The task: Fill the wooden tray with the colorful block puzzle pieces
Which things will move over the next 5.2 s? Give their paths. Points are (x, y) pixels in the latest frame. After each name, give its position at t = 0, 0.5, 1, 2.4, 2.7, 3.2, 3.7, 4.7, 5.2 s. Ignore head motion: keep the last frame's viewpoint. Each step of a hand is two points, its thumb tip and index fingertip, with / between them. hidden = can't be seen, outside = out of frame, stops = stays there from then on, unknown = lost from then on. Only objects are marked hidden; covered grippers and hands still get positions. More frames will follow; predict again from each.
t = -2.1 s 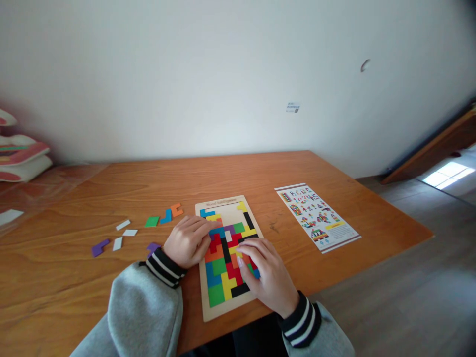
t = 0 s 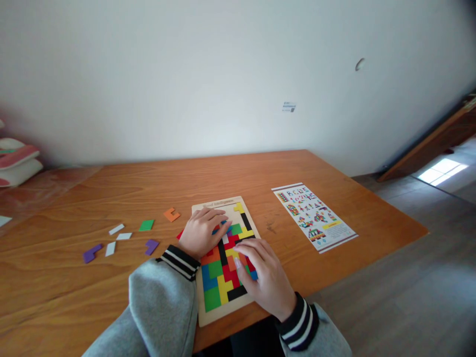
blue L-shaped puzzle piece: (222, 222) (228, 214) (233, 216) (239, 222) (238, 222) (238, 220) (239, 223) stops
left hand: (228, 223)/(228, 221) (227, 227)/(229, 218) (230, 232)/(236, 224) (230, 234)/(240, 226) (231, 235)/(240, 227) (229, 233)/(237, 224) (230, 235)/(237, 228) (230, 241)/(238, 233) (182, 222)/(184, 209)
right hand: (240, 261)/(232, 251) (239, 262)/(231, 253) (239, 262)/(231, 254) (240, 260)/(233, 252) (246, 244)/(241, 227) (243, 246)/(239, 228) (242, 247)/(239, 229) (246, 252)/(241, 234) (246, 252)/(241, 237)

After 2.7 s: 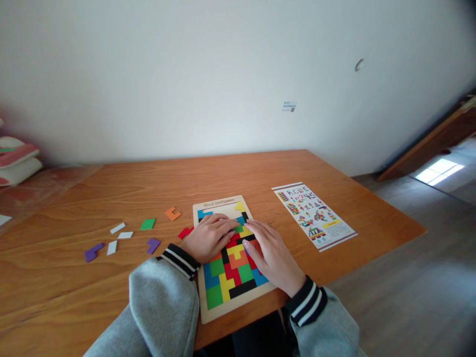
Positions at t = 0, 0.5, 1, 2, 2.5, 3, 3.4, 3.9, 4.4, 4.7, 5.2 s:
orange U-shaped puzzle piece: (173, 213) (173, 213) (173, 213) (173, 213) (175, 212) (178, 212) (226, 214) (228, 216) (226, 212) (228, 212) (229, 214)
left hand: (233, 233)/(242, 226) (231, 231)/(239, 223) (232, 233)/(239, 226) (232, 240)/(240, 232) (184, 221)/(186, 208) (185, 214)/(178, 206) (232, 217)/(230, 211) (228, 219)/(230, 213) (219, 228)/(230, 221) (222, 231)/(233, 220) (228, 231)/(236, 219)
right hand: (248, 243)/(243, 226) (245, 245)/(241, 227) (244, 246)/(241, 228) (248, 250)/(242, 233) (248, 250)/(243, 235) stops

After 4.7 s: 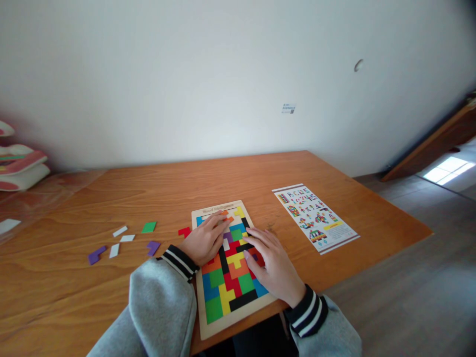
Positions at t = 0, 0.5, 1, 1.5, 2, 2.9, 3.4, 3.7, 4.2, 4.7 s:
orange U-shaped puzzle piece: (228, 215) (229, 217) (231, 220) (234, 220) (235, 220) stops
small purple puzzle piece: (152, 248) (152, 248) (152, 248) (152, 248) (152, 248) (152, 248) (152, 248) (152, 248) (149, 253) (173, 238)
left hand: (221, 234)/(232, 222) (227, 234)/(235, 222) (229, 234)/(235, 224) (231, 236)/(236, 227) (229, 236)/(236, 228) (229, 239)/(241, 228) (229, 240)/(240, 229) (211, 239)/(218, 227) (147, 261)/(156, 249) (178, 243)/(178, 234)

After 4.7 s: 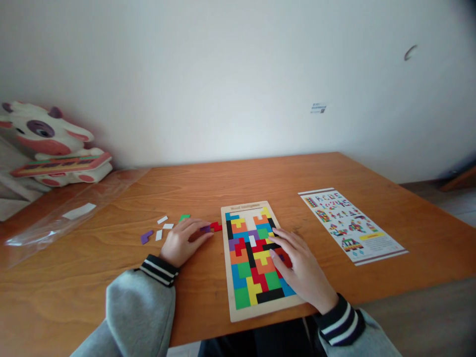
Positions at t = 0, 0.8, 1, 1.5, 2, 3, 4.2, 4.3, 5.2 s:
small purple puzzle piece: (206, 229) (249, 219) (259, 217) (261, 218) (260, 220) stops
long white puzzle piece: (162, 219) (162, 219) (162, 219) (162, 219) (162, 219) (162, 219) (192, 220) stops
green square puzzle piece: (185, 217) (185, 217) (185, 217) (185, 217) (185, 217) (185, 217) (201, 224) stops
left hand: (211, 233)/(210, 226) (260, 218)/(259, 217) (261, 224)/(263, 215) (259, 224)/(265, 215) (260, 225)/(265, 217) (220, 223)/(225, 214) (206, 233)/(203, 214) (200, 231)/(198, 214) (199, 223)/(194, 219)

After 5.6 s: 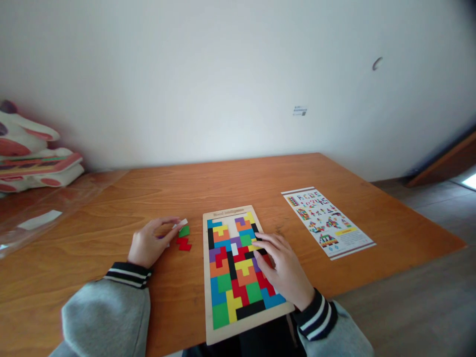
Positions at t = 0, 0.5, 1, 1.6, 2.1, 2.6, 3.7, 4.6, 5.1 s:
long white puzzle piece: (181, 223) (225, 214) (231, 216) (234, 227) stops
red zigzag puzzle piece: (184, 244) hidden hidden hidden hidden hidden (177, 252) (227, 218) (228, 221)
left hand: (182, 226)/(178, 222) (230, 215)/(230, 216) (230, 216)/(232, 218) (234, 222)/(238, 218) (236, 225)/(244, 220) (234, 223)/(241, 216) (186, 255)/(189, 242) (233, 220)/(232, 214) (233, 225)/(231, 218)

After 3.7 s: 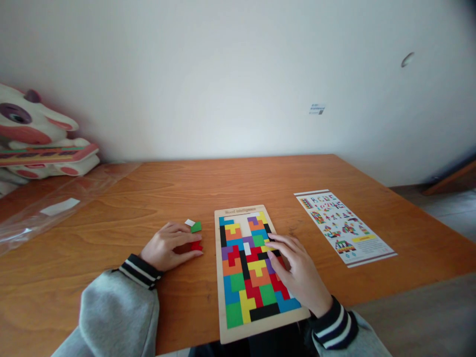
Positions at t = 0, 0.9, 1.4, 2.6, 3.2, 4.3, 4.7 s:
red zigzag puzzle piece: (190, 247) (240, 216) (240, 219) (241, 214) (249, 216) stops
left hand: (199, 250)/(202, 238) (246, 219)/(245, 212) (245, 223)/(243, 217) (239, 213)/(241, 210) (247, 224)/(251, 220) (240, 225)/(245, 219) (202, 229)/(205, 219)

